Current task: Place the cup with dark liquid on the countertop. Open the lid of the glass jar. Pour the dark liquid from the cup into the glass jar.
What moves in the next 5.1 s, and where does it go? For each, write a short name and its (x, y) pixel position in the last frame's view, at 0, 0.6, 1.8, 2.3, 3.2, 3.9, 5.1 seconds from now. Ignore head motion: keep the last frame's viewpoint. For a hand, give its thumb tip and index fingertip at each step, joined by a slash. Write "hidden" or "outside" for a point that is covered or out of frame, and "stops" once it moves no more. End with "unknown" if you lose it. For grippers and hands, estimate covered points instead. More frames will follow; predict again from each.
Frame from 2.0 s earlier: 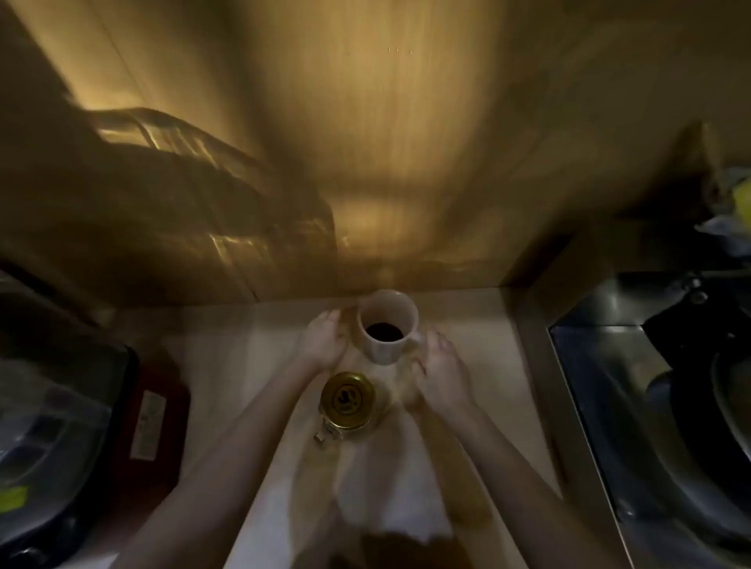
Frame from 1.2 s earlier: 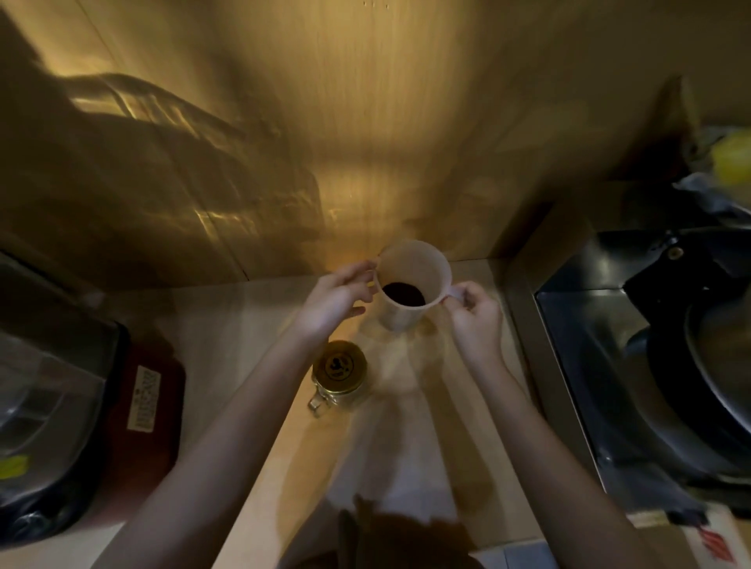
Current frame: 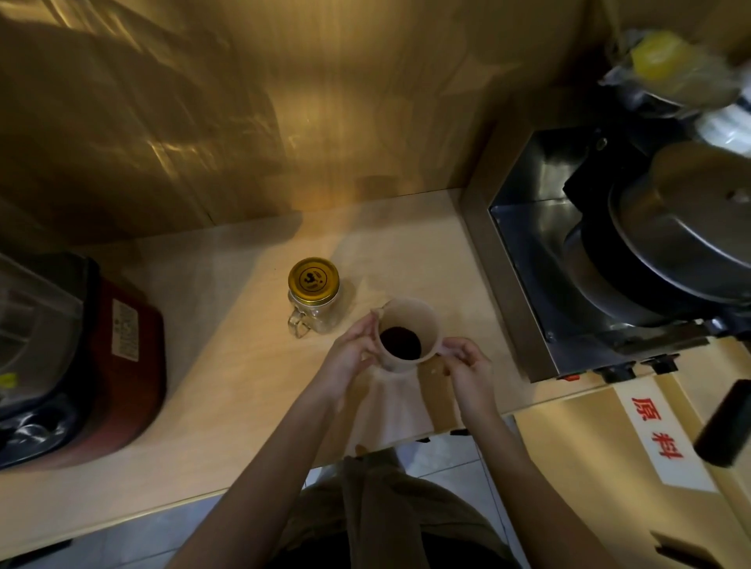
translucent plastic measuring cup: (405, 336) (404, 336) (404, 336) (404, 336) (404, 336) (402, 326) (399, 234)
glass jar with handle: (316, 304) (316, 304) (318, 294) (315, 294) (315, 293) (317, 298) (305, 288)
gold metal jar lid: (313, 280) (313, 280) (361, 265) (356, 280) stops
left hand: (375, 351)/(378, 312) (308, 300)/(289, 273) (335, 314)/(298, 280) (335, 312)/(298, 280) (339, 315)/(300, 284) (282, 318)/(278, 311) (270, 250)/(272, 281)
right hand: (439, 353)/(439, 347) (357, 290)/(358, 261) (354, 290)/(352, 256) (361, 302)/(349, 261) (432, 317)/(430, 314) (423, 330)/(437, 353) (431, 178)/(427, 222)

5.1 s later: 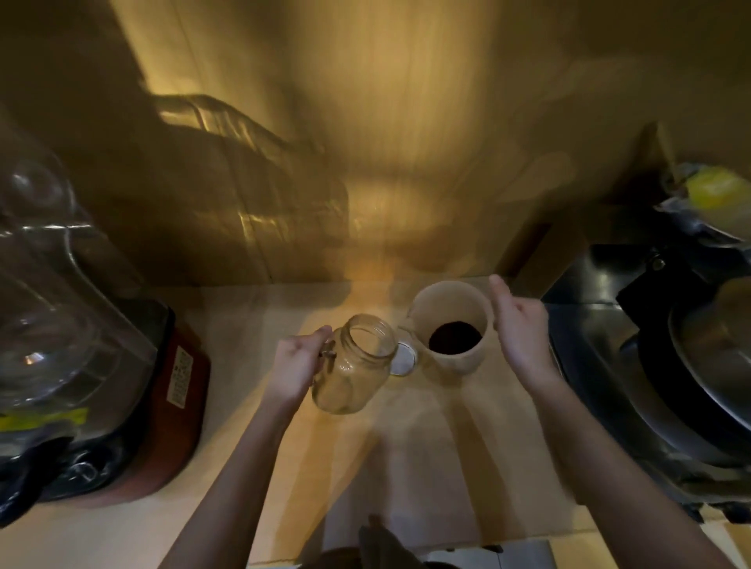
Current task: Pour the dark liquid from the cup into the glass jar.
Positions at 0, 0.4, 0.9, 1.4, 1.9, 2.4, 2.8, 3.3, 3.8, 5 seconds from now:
translucent plastic measuring cup: (452, 327) (426, 268) (412, 226) (409, 214) (417, 203) (422, 201) (426, 196) (427, 187) (429, 183) (423, 172)
glass jar with handle: (354, 365) (344, 335) (368, 309) (370, 295) (379, 287) (382, 287) (388, 285) (390, 283) (391, 279) (390, 277)
left hand: (329, 325)/(326, 356) (319, 277)/(315, 324) (335, 265)/(332, 301) (334, 255)/(330, 294) (342, 245)/(333, 285) (345, 247)/(347, 280) (348, 242)/(348, 280) (349, 242)/(355, 276) (350, 238)/(357, 272) (350, 235)/(356, 268)
right hand: (490, 281)/(481, 320) (435, 203)/(471, 246) (406, 157)/(439, 198) (401, 153)/(435, 183) (402, 145)/(437, 173) (400, 138)/(436, 170) (403, 137)/(439, 165) (404, 127)/(438, 160) (405, 119)/(442, 154) (395, 119)/(432, 152)

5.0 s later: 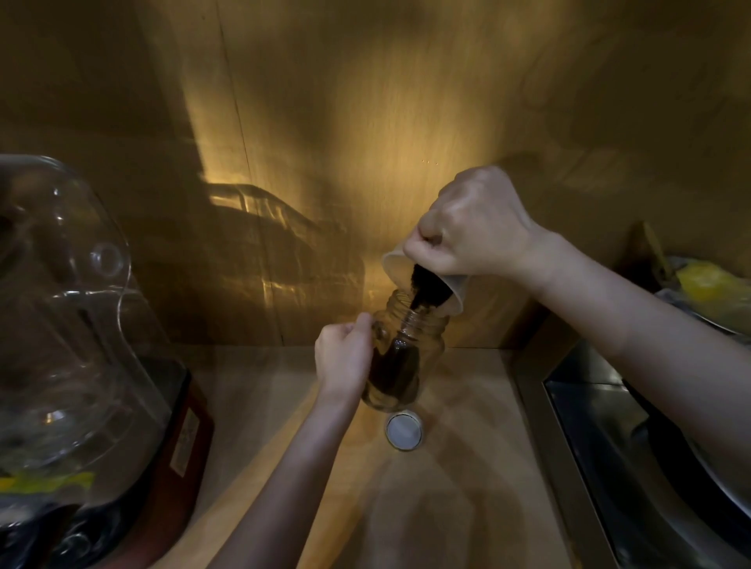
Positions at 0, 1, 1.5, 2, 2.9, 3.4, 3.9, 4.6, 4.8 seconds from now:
translucent plastic measuring cup: (439, 264) (440, 258) (440, 255) (442, 246) (442, 241) (443, 234) (445, 230) (423, 336) (399, 352)
glass jar with handle: (404, 353) (406, 353) (406, 353) (405, 352) (405, 355) (406, 355) (410, 354) (380, 410) (364, 424)
left hand: (369, 313)/(374, 345) (373, 312)/(373, 342) (371, 315)/(376, 345) (371, 314)/(374, 344) (369, 317)/(378, 343) (370, 317)/(375, 351) (373, 316)/(377, 345) (344, 378)/(349, 404) (331, 398)/(334, 429)
right hand: (416, 222)/(448, 250) (415, 221)/(448, 247) (413, 224)/(445, 249) (411, 224)/(442, 249) (413, 230)/(443, 255) (412, 235)/(446, 257) (409, 238)/(447, 262) (443, 305)/(444, 319) (423, 335)/(433, 349)

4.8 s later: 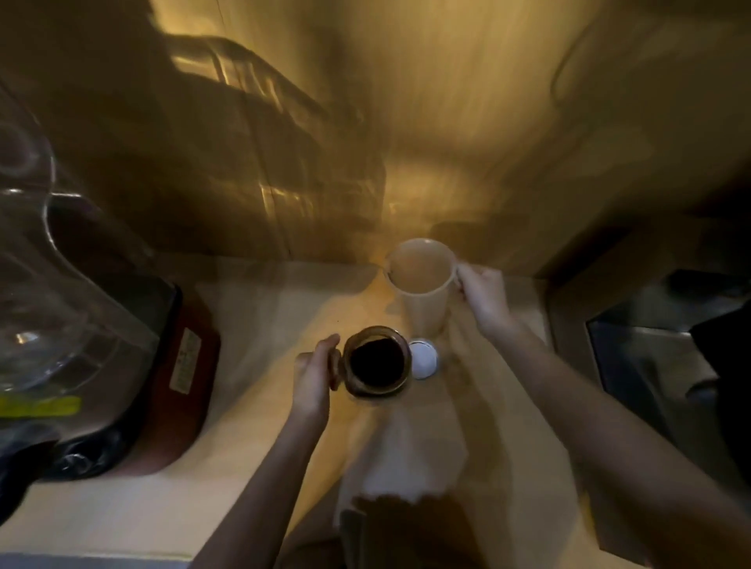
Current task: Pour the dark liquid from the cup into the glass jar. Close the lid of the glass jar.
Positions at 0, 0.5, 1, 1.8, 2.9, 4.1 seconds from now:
translucent plastic measuring cup: (422, 282) (399, 287) stops
glass jar with handle: (375, 363) (385, 374) (384, 388) (378, 385) (359, 388) (371, 386)
gold metal jar lid: (422, 359) (422, 359) (416, 356) (420, 370) (373, 377) (380, 378)
left hand: (339, 331)/(342, 365) (349, 353)/(362, 374) (351, 369)/(354, 387) (348, 389)/(349, 361) (381, 414)/(372, 354) (384, 422)/(369, 347)
right hand: (452, 262)/(463, 282) (431, 281)/(421, 295) (402, 374)/(421, 332) (414, 403)/(402, 323) (352, 392)/(396, 361) (367, 412)/(382, 329)

